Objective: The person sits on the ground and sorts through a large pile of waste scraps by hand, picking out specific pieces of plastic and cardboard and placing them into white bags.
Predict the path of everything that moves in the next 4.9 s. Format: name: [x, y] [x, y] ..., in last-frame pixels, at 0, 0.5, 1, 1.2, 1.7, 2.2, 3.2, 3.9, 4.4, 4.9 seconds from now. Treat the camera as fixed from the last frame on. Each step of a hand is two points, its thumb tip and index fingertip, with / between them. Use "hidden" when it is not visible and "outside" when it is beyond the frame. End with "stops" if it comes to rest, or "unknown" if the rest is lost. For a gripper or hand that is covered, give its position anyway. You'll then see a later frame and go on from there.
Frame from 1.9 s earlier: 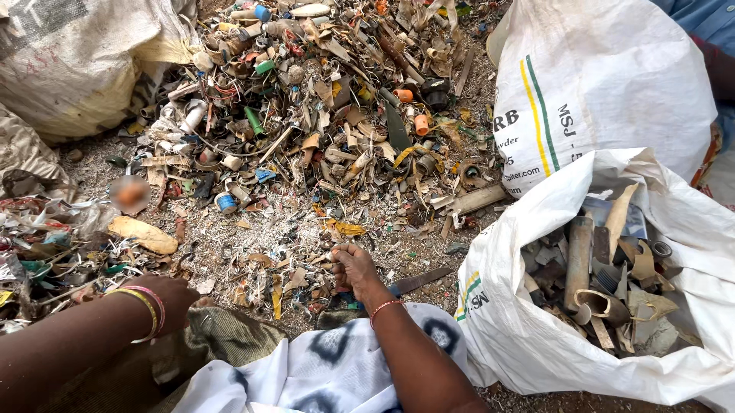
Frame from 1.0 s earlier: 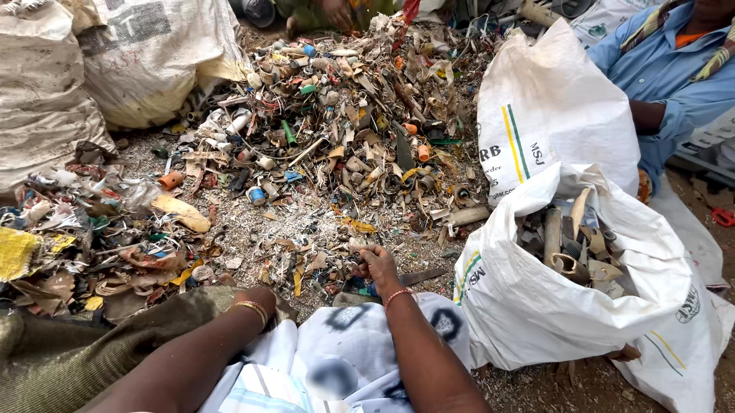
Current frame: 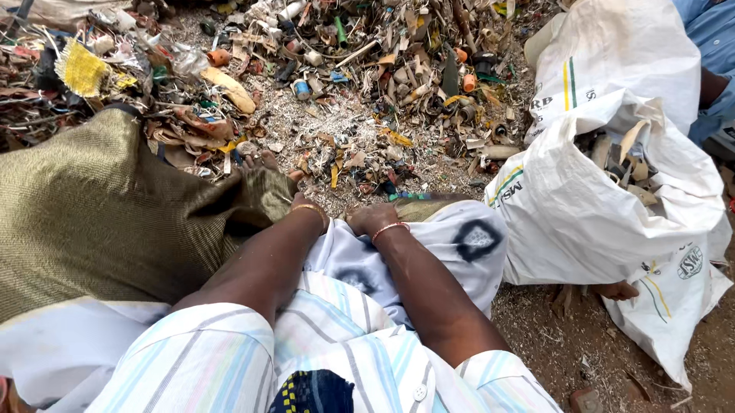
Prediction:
olive green woven cloth: [109, 218] [118, 214] [90, 202] [104, 211] [177, 202] [187, 220] [180, 163] stops
left hand: [322, 223]/[317, 220] [330, 235]/[318, 226] [271, 164]/[242, 161] [291, 160]/[256, 154] [344, 230]/[315, 210] [322, 236]/[296, 218] [340, 190]/[312, 145] [364, 177]/[361, 156] [374, 158]/[375, 121] [343, 162]/[338, 132]
right hand: [353, 222]/[358, 221] [363, 245]/[370, 242] [362, 243]/[365, 240] [360, 236]/[359, 233] [369, 224]/[370, 221] [359, 237]/[358, 233] [405, 194]/[420, 148] [379, 173]/[375, 155] [381, 151]/[380, 134] [400, 158]/[393, 144]

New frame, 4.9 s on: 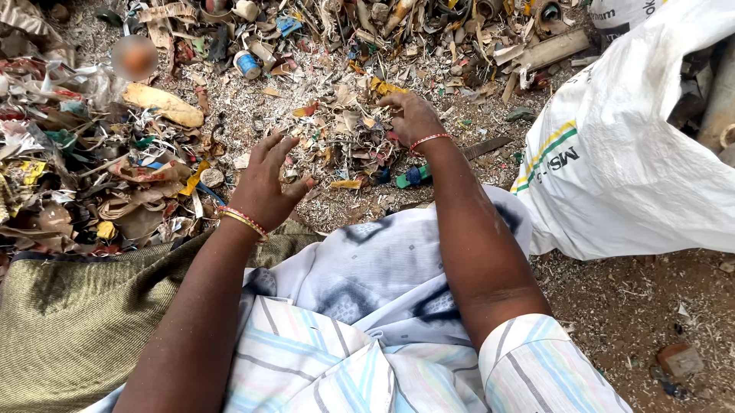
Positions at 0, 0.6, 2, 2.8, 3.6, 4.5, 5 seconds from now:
handful of tan and grey plastic scraps: hidden hidden hidden hidden [333, 151] [280, 156] [284, 155]
left hand: [311, 183]/[292, 137] [301, 162]/[282, 133] [312, 164]/[298, 142] [313, 164]/[298, 144] [297, 147]/[303, 151] [274, 139]/[286, 147] [282, 153]/[280, 141]
right hand: [391, 125]/[378, 105] [328, 184]/[315, 139] [390, 160]/[385, 146] [374, 147]/[376, 144] [341, 158]/[336, 138] [372, 137]/[370, 115] [371, 135]/[371, 127]

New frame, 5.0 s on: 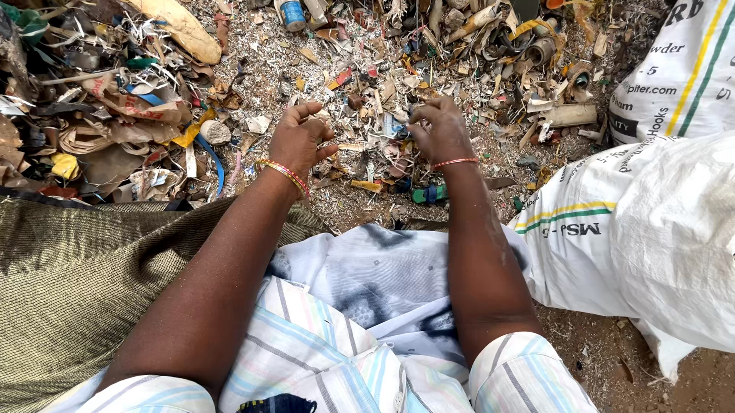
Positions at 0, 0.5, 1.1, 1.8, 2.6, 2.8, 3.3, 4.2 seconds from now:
handful of tan and grey plastic scraps: [320, 127] [320, 124] [323, 131] [323, 134] [313, 126] [319, 129] [291, 113] [333, 137]
left hand: [322, 126]/[319, 109] [322, 129]/[320, 108] [324, 128]/[324, 113] [327, 125]/[328, 115] [319, 122]/[316, 107] [324, 130]/[323, 113] [296, 111]/[283, 94] [343, 135]/[343, 124]
right hand: [408, 133]/[411, 125] [396, 128]/[394, 126] [411, 120]/[409, 113] [407, 116]/[404, 110] [356, 159]/[358, 150] [360, 151]/[369, 145] [387, 135]/[387, 128] [419, 108]/[417, 100]

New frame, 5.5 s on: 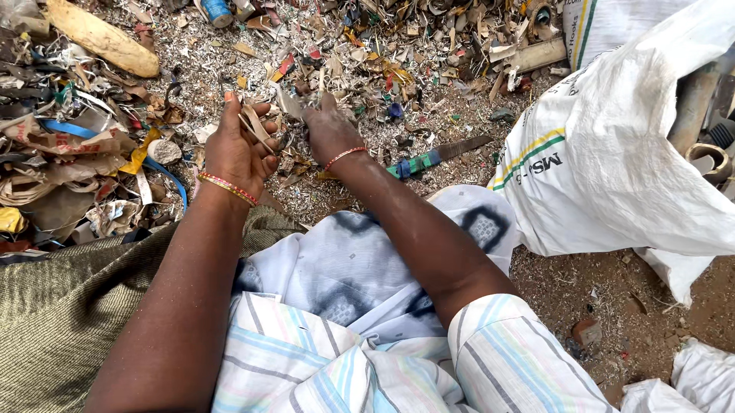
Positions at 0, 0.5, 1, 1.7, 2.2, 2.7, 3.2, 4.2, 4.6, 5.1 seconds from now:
handful of tan and grey plastic scraps: [255, 124] [251, 124] [267, 131] [277, 144] stops
left hand: [226, 95]/[266, 111] [210, 91]/[262, 107] [249, 99]/[281, 117] [272, 107]/[286, 126] [276, 107]/[288, 126] [270, 109]/[286, 124] [273, 110]/[289, 125] stops
right hand: [323, 129]/[309, 113] [398, 114]/[396, 112] [376, 113]/[382, 107] [340, 182]/[364, 173] [337, 148]/[331, 136] [340, 153]/[332, 138] [354, 122]/[354, 117] [359, 154]/[363, 140] [372, 126]/[370, 127] [360, 152]/[358, 136]

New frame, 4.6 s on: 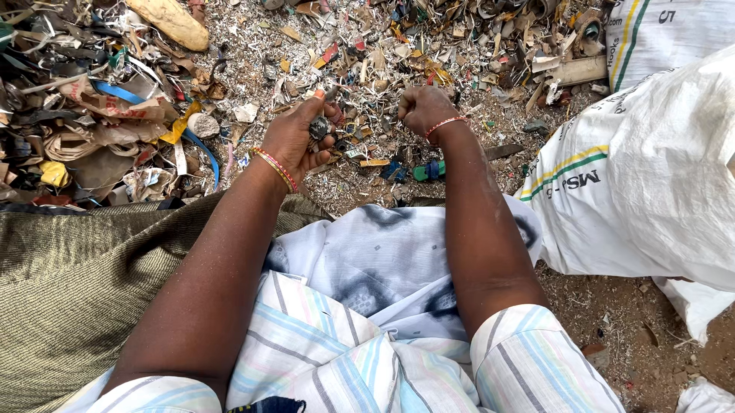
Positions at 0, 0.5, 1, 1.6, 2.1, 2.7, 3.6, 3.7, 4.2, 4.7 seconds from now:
left hand: [319, 91]/[329, 113] [319, 91]/[328, 113] [318, 93]/[328, 114] [319, 94]/[330, 118] [307, 84]/[318, 113] [306, 84]/[316, 112] [307, 83]/[318, 110] [307, 83]/[318, 110] [309, 86]/[321, 112] [320, 92]/[333, 117]
right hand: [408, 120]/[405, 120] [392, 145]/[392, 129] [387, 119]/[389, 117] [455, 80]/[440, 66] [401, 117]/[390, 75] [418, 122]/[409, 100] [406, 113]/[396, 78] [410, 106]/[408, 76] [398, 106]/[401, 105] [394, 114]/[393, 108]

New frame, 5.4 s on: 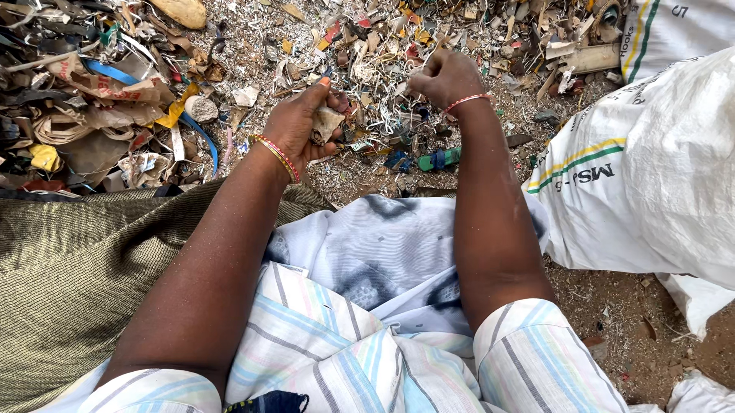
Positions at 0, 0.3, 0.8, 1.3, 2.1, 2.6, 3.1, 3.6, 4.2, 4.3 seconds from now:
handful of tan and grey plastic scraps: [326, 122] [326, 120] [328, 120] [326, 120] [331, 120] outside hidden hidden hidden hidden
left hand: [327, 80]/[332, 107] [325, 79]/[332, 106] [325, 78]/[332, 105] [325, 78]/[331, 105] [320, 76]/[335, 97] outside outside [323, 105]/[300, 67] [332, 103]/[295, 65] [327, 111]/[287, 67]
right hand: [418, 88]/[432, 86] [424, 95]/[435, 84] [422, 78]/[420, 80] [411, 93]/[409, 73] [338, 149]/[333, 88] [659, 66]/outside outside outside [448, 69]/[477, 56] [438, 63]/[470, 51]

